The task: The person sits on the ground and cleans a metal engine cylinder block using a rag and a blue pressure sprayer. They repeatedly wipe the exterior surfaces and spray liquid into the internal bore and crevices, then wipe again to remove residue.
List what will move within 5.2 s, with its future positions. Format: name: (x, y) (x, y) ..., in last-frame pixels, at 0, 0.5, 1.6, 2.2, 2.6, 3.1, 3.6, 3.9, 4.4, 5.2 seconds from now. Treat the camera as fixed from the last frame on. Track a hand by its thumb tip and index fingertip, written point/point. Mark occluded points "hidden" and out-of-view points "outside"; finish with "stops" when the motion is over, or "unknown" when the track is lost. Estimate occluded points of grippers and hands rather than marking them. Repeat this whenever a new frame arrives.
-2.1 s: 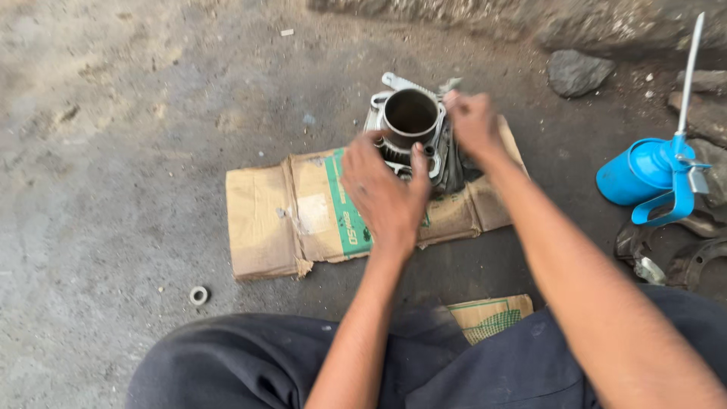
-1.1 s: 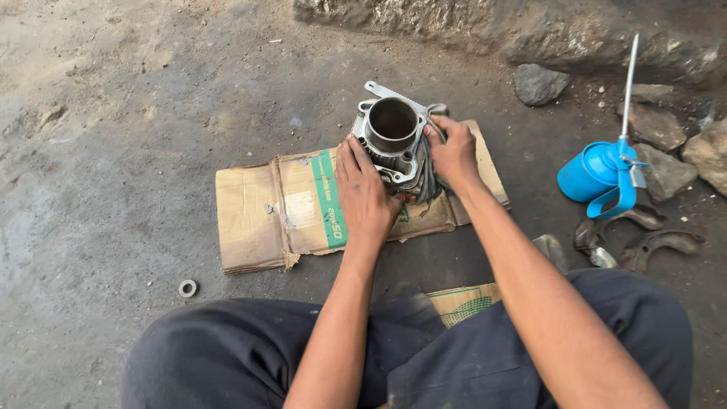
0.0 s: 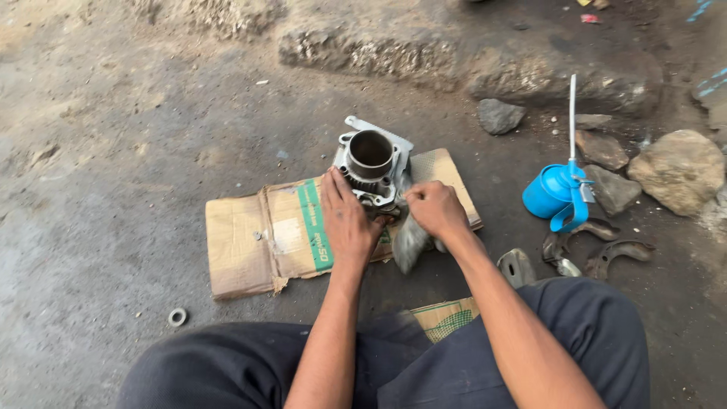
grey rag: (410, 233) (398, 215) (400, 201) (406, 192) (404, 209) (408, 212) (409, 211) (396, 208) (407, 204) (418, 192)
left hand: (385, 219)/(333, 168) (380, 217)/(328, 166) (385, 217)/(324, 166) (388, 213)/(326, 169) (385, 210)/(327, 168) (393, 204)/(330, 169) (367, 222)/(320, 182) (370, 217)/(315, 186) (352, 219)/(306, 186) (364, 216)/(321, 185)
right hand: (417, 187)/(411, 181) (407, 174)/(399, 149) (399, 199)/(400, 193) (395, 207)/(400, 192) (389, 213)/(395, 209) (393, 206)/(399, 197) (422, 201)/(421, 195) (394, 215)/(395, 205) (420, 184)/(422, 172) (406, 205)/(414, 186)

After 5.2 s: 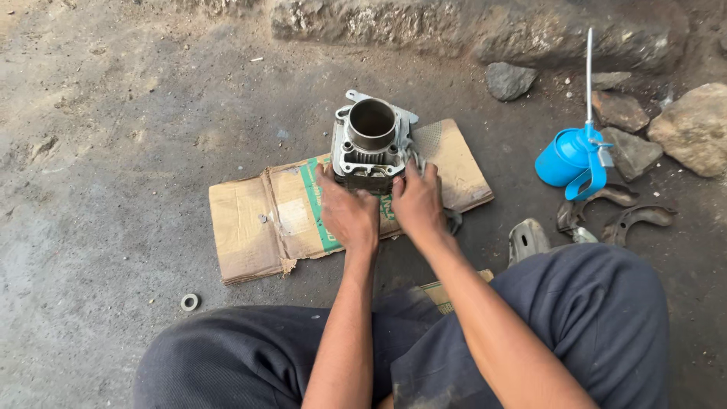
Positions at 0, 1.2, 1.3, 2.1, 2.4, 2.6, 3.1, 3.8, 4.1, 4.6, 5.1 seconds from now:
metal engine cylinder block: (369, 144) (356, 137) (359, 133) (360, 142) (355, 149) (360, 146) stops
grey rag: (413, 166) (372, 166) (375, 161) (390, 159) (389, 203) (396, 183) (396, 184) (397, 180) (404, 179) (371, 199) (394, 187)
left hand: (359, 193)/(313, 163) (306, 202)/(311, 200) (307, 201)/(313, 199) (326, 196)/(331, 196) (325, 188)/(308, 185) (328, 177)/(306, 174) (324, 159)/(322, 152) (334, 170)/(324, 156) stops
right hand: (402, 180)/(409, 160) (336, 188)/(328, 166) (345, 183)/(325, 164) (359, 209)/(355, 168) (379, 215)/(386, 185) (359, 221)/(365, 189) (351, 223)/(356, 188) (368, 218)/(367, 201) (354, 217)/(358, 196) (375, 188)/(381, 175) (358, 207)/(361, 185)

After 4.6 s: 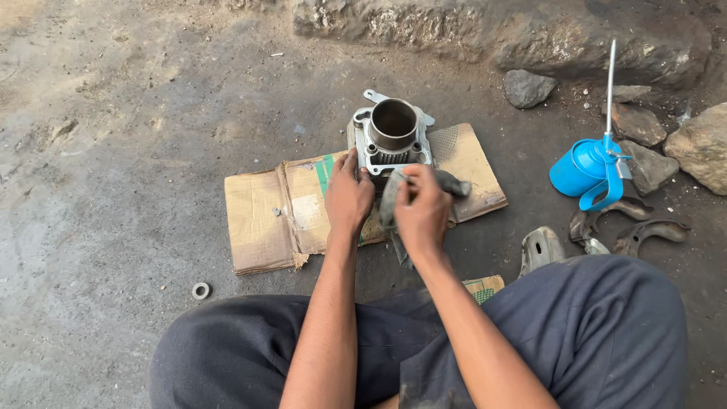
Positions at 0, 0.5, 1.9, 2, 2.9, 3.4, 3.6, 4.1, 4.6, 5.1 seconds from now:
grey rag: (398, 198) (421, 187) (418, 189) (420, 189) (400, 214) (427, 193) (387, 217) (428, 196) (389, 199) (426, 214)
left hand: (363, 169)/(353, 149) (361, 169)/(351, 149) (362, 171)/(351, 150) (363, 171)/(351, 149) (355, 166)/(346, 160) (352, 171)/(343, 167) (355, 171)/(343, 167) (362, 171)/(348, 168) stops
right hand: (402, 186)/(410, 174) (384, 205)/(388, 183) (381, 230)/(384, 199) (378, 225)/(381, 201) (405, 170)/(411, 171) (385, 186)/(385, 172) (393, 177)/(395, 169) (387, 192)/(391, 176) (387, 195)/(388, 173) (379, 195)/(378, 188)

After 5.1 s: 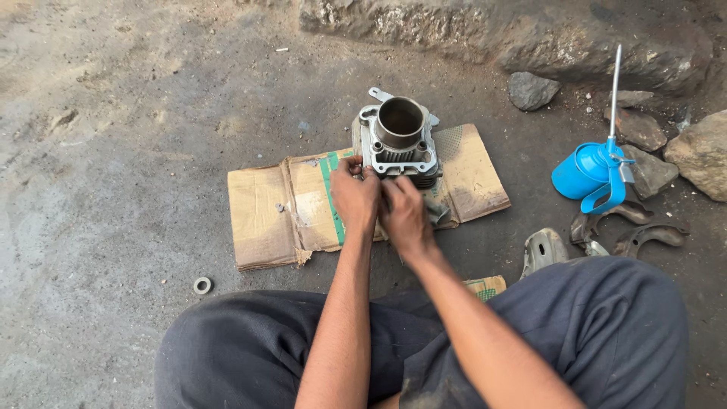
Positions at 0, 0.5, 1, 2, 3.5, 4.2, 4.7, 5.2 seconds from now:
grey rag: (432, 209) (434, 203) (419, 196) (403, 189) (410, 185) (411, 213) (416, 204) (443, 208)
right hand: (386, 190)/(384, 182) (392, 184)/(395, 166) (386, 208)/(402, 168) (402, 184)/(414, 165) (406, 195)/(416, 175) (428, 179)/(443, 156) (418, 177)/(422, 172) (486, 195)/(480, 191)

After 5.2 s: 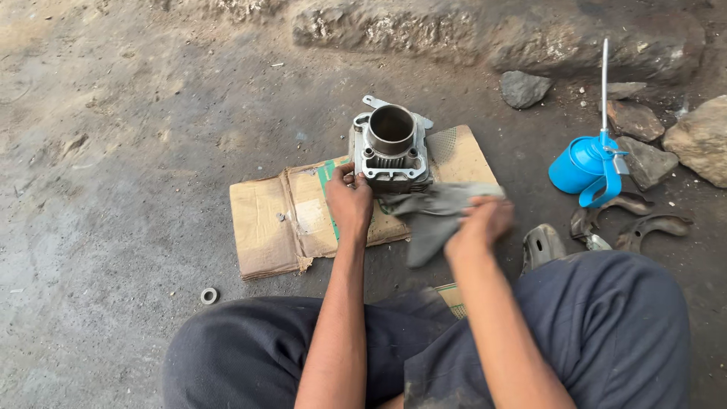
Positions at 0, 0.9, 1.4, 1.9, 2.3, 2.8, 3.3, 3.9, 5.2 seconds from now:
metal engine cylinder block: (390, 149) (387, 149) (386, 150) (390, 148) (387, 148) (397, 146) (407, 154) (406, 155) (406, 145)
grey rag: (435, 215) (395, 226) (400, 230) (389, 222) (393, 196) (426, 207) (459, 218) stops
blue pump sprayer can: (582, 166) (582, 166) (582, 166) (582, 166) (582, 166) (582, 166) (582, 166) (569, 165) (552, 188)
left hand: (360, 175)/(352, 167) (358, 178)/(350, 171) (357, 177)/(348, 170) (360, 178)/(350, 170) (359, 178)/(349, 170) (368, 173)/(363, 170) (414, 198)/(404, 197) (434, 197)/(360, 142) (423, 198)/(417, 155)
right hand: (478, 199)/(472, 195) (399, 206)/(421, 180) (407, 191)/(418, 178) (402, 187)/(403, 184) (390, 192)/(396, 177) (385, 191)/(388, 175) (498, 159)/(491, 148) (570, 158)/(587, 148) (591, 134)/(604, 152)

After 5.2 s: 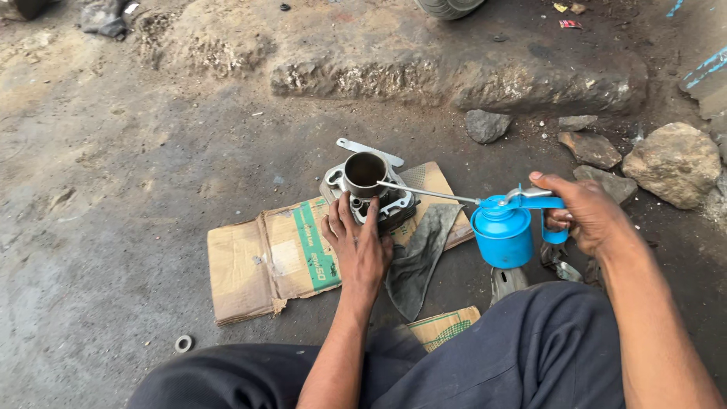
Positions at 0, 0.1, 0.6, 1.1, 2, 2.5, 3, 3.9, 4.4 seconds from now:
blue pump sprayer can: (503, 231) (504, 229) (512, 220) (502, 222) (501, 226) (497, 226) (488, 231) stops
left hand: (385, 240)/(375, 200) (388, 240)/(381, 197) (386, 228)/(377, 193) (385, 231)/(375, 201) (380, 233)/(379, 200) (378, 230)/(378, 198) (372, 232)/(376, 196) (374, 234)/(378, 193) (383, 233)/(382, 196)
right hand: (537, 177)/(551, 194) (536, 176)/(553, 195) (538, 176)/(540, 192) (529, 178)/(538, 205) (531, 187)/(533, 184) (527, 192)/(527, 190) (519, 207)/(514, 202) (533, 208)/(524, 215) (534, 211)/(525, 219)

